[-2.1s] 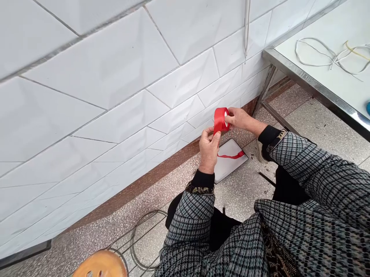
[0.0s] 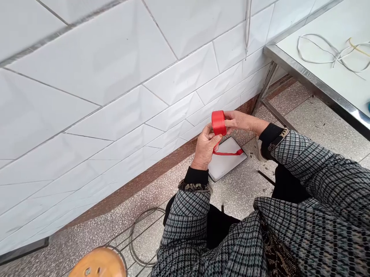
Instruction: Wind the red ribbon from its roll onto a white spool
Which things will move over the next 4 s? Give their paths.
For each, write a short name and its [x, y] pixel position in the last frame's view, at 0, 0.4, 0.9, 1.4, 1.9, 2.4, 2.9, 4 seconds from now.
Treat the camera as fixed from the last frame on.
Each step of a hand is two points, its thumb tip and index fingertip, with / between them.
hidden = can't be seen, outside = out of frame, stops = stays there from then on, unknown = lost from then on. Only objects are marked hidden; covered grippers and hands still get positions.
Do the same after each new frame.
white spool of red ribbon: [219, 122] [219, 116] [218, 113] [216, 114] [216, 118] [216, 121] [215, 118] [218, 117]
left hand: [225, 134]/[218, 124] [220, 127]/[216, 121] [216, 126]/[214, 136] [218, 130]/[218, 137] [218, 132]/[213, 131] [220, 136]/[214, 126] [214, 129]/[210, 126] [219, 133]/[214, 133]
right hand: [214, 127]/[216, 124] [216, 119]/[219, 123] [220, 117]/[220, 118] [208, 113]/[214, 120] [207, 121]/[213, 124] [206, 125]/[215, 131] [213, 119]/[217, 119] [210, 120]/[214, 125]

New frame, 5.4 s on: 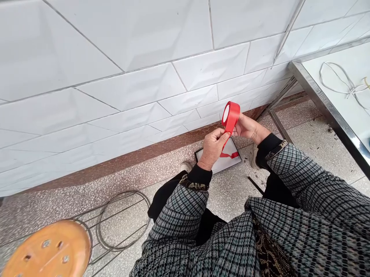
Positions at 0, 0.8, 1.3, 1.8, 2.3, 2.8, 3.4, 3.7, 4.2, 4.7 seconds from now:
white spool of red ribbon: [231, 115] [230, 121] [227, 123] [233, 113] [232, 115] [232, 121] [228, 122] [229, 116] [232, 114] [232, 116]
left hand: [232, 131]/[227, 139] [228, 136]/[227, 121] [231, 136]/[225, 125] [230, 129]/[226, 133] [231, 129]/[227, 136] [230, 136]/[229, 124] [232, 135]/[227, 125] [229, 127]/[223, 129] [233, 129]/[231, 138] [229, 131]/[225, 126]
right hand: [224, 112]/[224, 118] [221, 119]/[222, 126] [222, 126]/[221, 124] [226, 112]/[227, 118] [224, 112]/[223, 119] [221, 121]/[224, 125] [224, 125]/[224, 120] [228, 119]/[229, 116] [223, 113]/[226, 119] [223, 116]/[225, 122]

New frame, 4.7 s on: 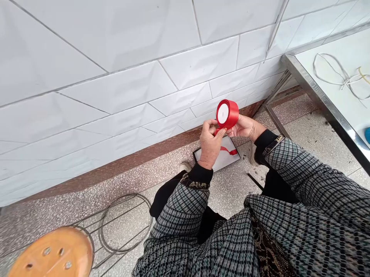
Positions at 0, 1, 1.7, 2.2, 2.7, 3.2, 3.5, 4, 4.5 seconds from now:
white spool of red ribbon: [227, 114] [223, 117] [226, 122] [225, 120] [221, 117] [223, 119] [226, 112] [228, 111] [226, 117]
left hand: [225, 129]/[220, 125] [225, 131]/[220, 120] [227, 135]/[221, 132] [225, 132]/[220, 129] [223, 128]/[219, 122] [228, 128]/[221, 121] [225, 124]/[219, 128] [226, 127]/[224, 133] [226, 132]/[223, 120]
right hand: [218, 114]/[221, 120] [214, 117]/[220, 128] [225, 112]/[222, 112] [224, 108]/[222, 107] [219, 120]/[219, 116] [216, 121]/[217, 121] [222, 114]/[223, 116] [221, 110]/[221, 114] [218, 117]/[220, 122]

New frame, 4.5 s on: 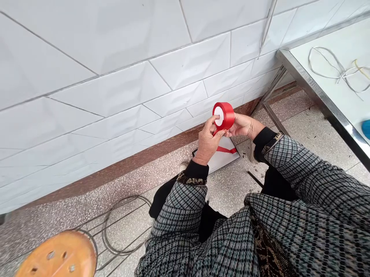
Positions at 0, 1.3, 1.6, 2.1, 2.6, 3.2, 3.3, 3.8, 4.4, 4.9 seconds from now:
white spool of red ribbon: [223, 115] [226, 110] [226, 112] [221, 122] [217, 127] [221, 128] [221, 127] [223, 123] [225, 126] [222, 131]
left hand: [224, 131]/[220, 118] [225, 126]/[222, 131] [222, 128]/[219, 125] [224, 136]/[217, 123] [219, 141]/[210, 138] [225, 142]/[224, 145] [226, 142]/[225, 145] [229, 139]/[227, 144] [222, 141]/[219, 129] [228, 145]/[218, 133]
right hand: [215, 116]/[216, 121] [218, 104]/[216, 114] [217, 108]/[216, 117] [211, 120]/[213, 127] unknown

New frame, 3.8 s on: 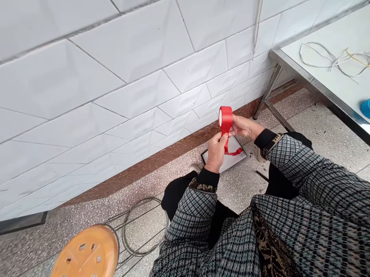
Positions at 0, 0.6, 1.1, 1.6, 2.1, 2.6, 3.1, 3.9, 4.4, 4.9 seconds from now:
left hand: [231, 131]/[230, 137] [225, 135]/[222, 125] [230, 137]/[221, 128] [225, 132]/[220, 134] [227, 133]/[222, 137] [224, 132]/[220, 137] [231, 133]/[229, 141] [229, 137]/[223, 128] [225, 129]/[222, 133] [231, 130]/[230, 138]
right hand: [220, 116]/[218, 121] [217, 123]/[221, 127] [216, 128]/[218, 129] [226, 124]/[225, 121] [225, 125]/[225, 121] [221, 124]/[222, 125] [219, 118]/[217, 124] [217, 127]/[219, 129] [224, 122]/[224, 119] [218, 119]/[221, 122]

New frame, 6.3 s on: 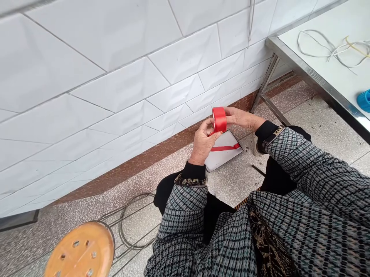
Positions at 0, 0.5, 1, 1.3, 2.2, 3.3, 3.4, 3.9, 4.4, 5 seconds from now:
white spool of red ribbon: [219, 120] [223, 108] [222, 113] [222, 115] [221, 109] [221, 114] [222, 114] [218, 119] [221, 109] [220, 113]
left hand: [224, 131]/[216, 121] [223, 124]/[222, 132] [221, 129]/[216, 128] [219, 131]/[218, 118] [219, 123]/[214, 126] [223, 128]/[215, 123] [222, 129]/[215, 119] [225, 130]/[216, 122] [221, 123]/[219, 131] [220, 127]/[216, 130]
right hand: [213, 123]/[214, 118] [214, 103]/[218, 112] [214, 113]/[212, 120] [212, 114]/[210, 122] [215, 111]/[218, 114] [212, 114]/[216, 119] [212, 116]/[217, 120] [213, 123]/[214, 116] [213, 110]/[218, 113] [209, 112]/[211, 120]

